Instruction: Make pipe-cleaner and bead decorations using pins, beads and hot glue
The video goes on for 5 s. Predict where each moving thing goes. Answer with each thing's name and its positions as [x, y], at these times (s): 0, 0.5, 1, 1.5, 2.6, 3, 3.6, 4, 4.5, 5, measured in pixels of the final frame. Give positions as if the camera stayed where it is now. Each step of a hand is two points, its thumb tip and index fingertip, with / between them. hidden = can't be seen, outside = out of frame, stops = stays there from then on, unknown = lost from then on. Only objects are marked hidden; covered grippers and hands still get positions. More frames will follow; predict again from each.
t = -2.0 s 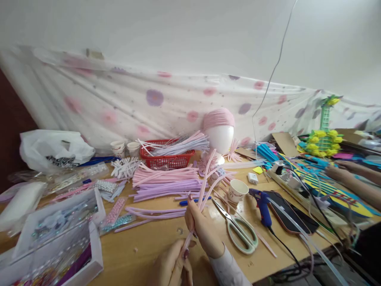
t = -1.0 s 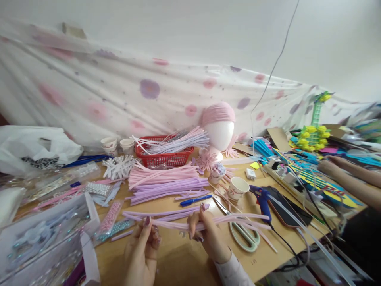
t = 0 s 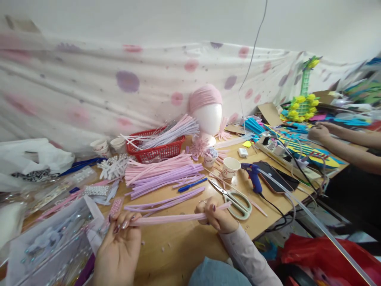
bunch of pink pipe cleaners: [176, 218] [173, 211] [177, 200] [167, 200] [171, 212] stops
left hand: [120, 221]/[112, 221] [105, 207]/[103, 216] [123, 187]/[120, 200] [112, 190]/[110, 206] [195, 239]/[179, 220] [242, 227]/[228, 206] [200, 219]/[201, 203] [193, 223]/[197, 214] [183, 222]/[189, 216] [191, 215]/[194, 208]
right hand: [211, 204]/[221, 229] [218, 202]/[223, 233] [213, 203]/[207, 194] [205, 194]/[204, 197] [221, 199]/[217, 190] [253, 213]/[245, 203] [231, 229]/[235, 212] [222, 214]/[223, 211] [262, 228]/[262, 233] unknown

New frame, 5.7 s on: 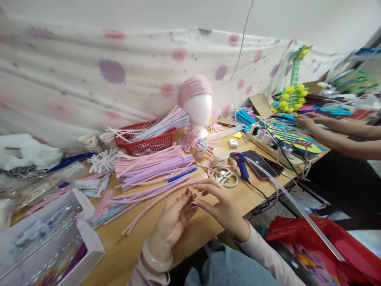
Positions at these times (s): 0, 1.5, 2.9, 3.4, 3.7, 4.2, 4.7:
pink pipe cleaner: hidden hidden [166, 194] [171, 194] [156, 187] [163, 174] [154, 171]
left hand: [191, 191]/[191, 195] [150, 206]/[153, 210] [136, 186]/[143, 184] [129, 190]/[134, 191] [100, 182]/[98, 183] [111, 183]/[110, 182] [121, 178]/[119, 171]

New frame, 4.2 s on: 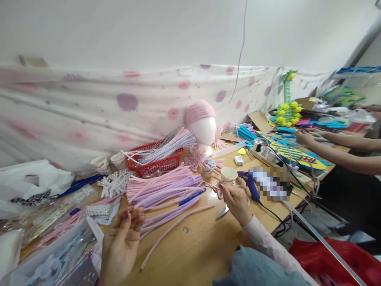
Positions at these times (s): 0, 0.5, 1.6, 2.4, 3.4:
pink pipe cleaner: [179, 200] [170, 196] [204, 233] [196, 236] [182, 233]
left hand: [133, 214]/[128, 210] [139, 205]/[137, 199] [183, 209]/[183, 212] [178, 209]/[178, 210] [174, 203]/[175, 210]
right hand: [221, 183]/[225, 200] [192, 204]/[187, 185] [302, 226]/[292, 223] [279, 179]/[271, 178] [288, 178]/[279, 184]

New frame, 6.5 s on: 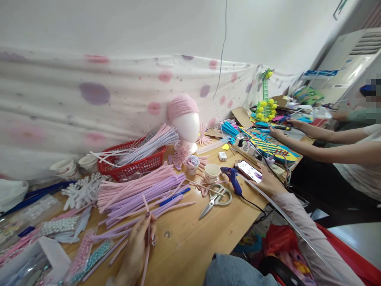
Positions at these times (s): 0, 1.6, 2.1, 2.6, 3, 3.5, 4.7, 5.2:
pink pipe cleaner: [148, 250] hidden [146, 253] [147, 252] [147, 252] [146, 252] [154, 270] [160, 274]
right hand: [248, 176]/[251, 164] [267, 179]/[260, 178] [266, 180]/[259, 180] [265, 179]/[257, 180] [264, 179]/[257, 178] [264, 181]/[257, 183] [204, 207]/[199, 213] [186, 198]/[187, 209]

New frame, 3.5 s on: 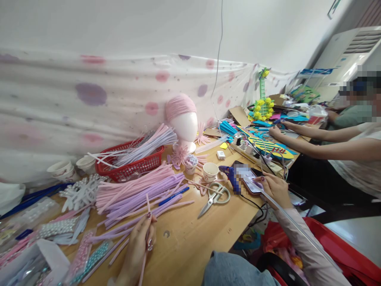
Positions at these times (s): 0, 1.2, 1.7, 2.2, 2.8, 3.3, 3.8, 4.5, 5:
pink pipe cleaner: [146, 251] [153, 269] [159, 272] [162, 259] [164, 253] [165, 250] [166, 251] [166, 257] [170, 249]
left hand: [153, 215]/[154, 221] [175, 211]/[177, 226] [182, 217]/[184, 232] [178, 222]/[179, 236] [174, 220]/[176, 234] [175, 219]/[176, 233] [175, 219]/[177, 234] [178, 221]/[182, 236] [179, 224]/[182, 238]
right hand: [262, 179]/[255, 181] [202, 205]/[198, 212] [184, 197]/[186, 208] [254, 192]/[254, 194] [262, 172]/[258, 174] [253, 165]/[252, 173] [271, 170]/[264, 172] [231, 195]/[201, 192] [184, 201]/[184, 208]

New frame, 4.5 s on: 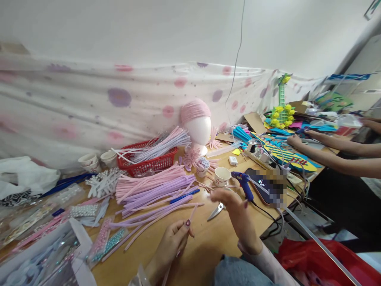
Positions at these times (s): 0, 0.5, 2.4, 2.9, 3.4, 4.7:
pink pipe cleaner: [177, 250] [181, 243] [187, 258] [191, 244] [194, 232] [196, 227]
left hand: [189, 218]/[191, 234] [190, 221]/[192, 236] [132, 258]/[137, 273] unknown
right hand: [245, 198]/[214, 192] [196, 200]/[195, 207] [222, 198]/[221, 211] [214, 199]/[208, 202] [212, 206]/[207, 212] [208, 207]/[211, 229]

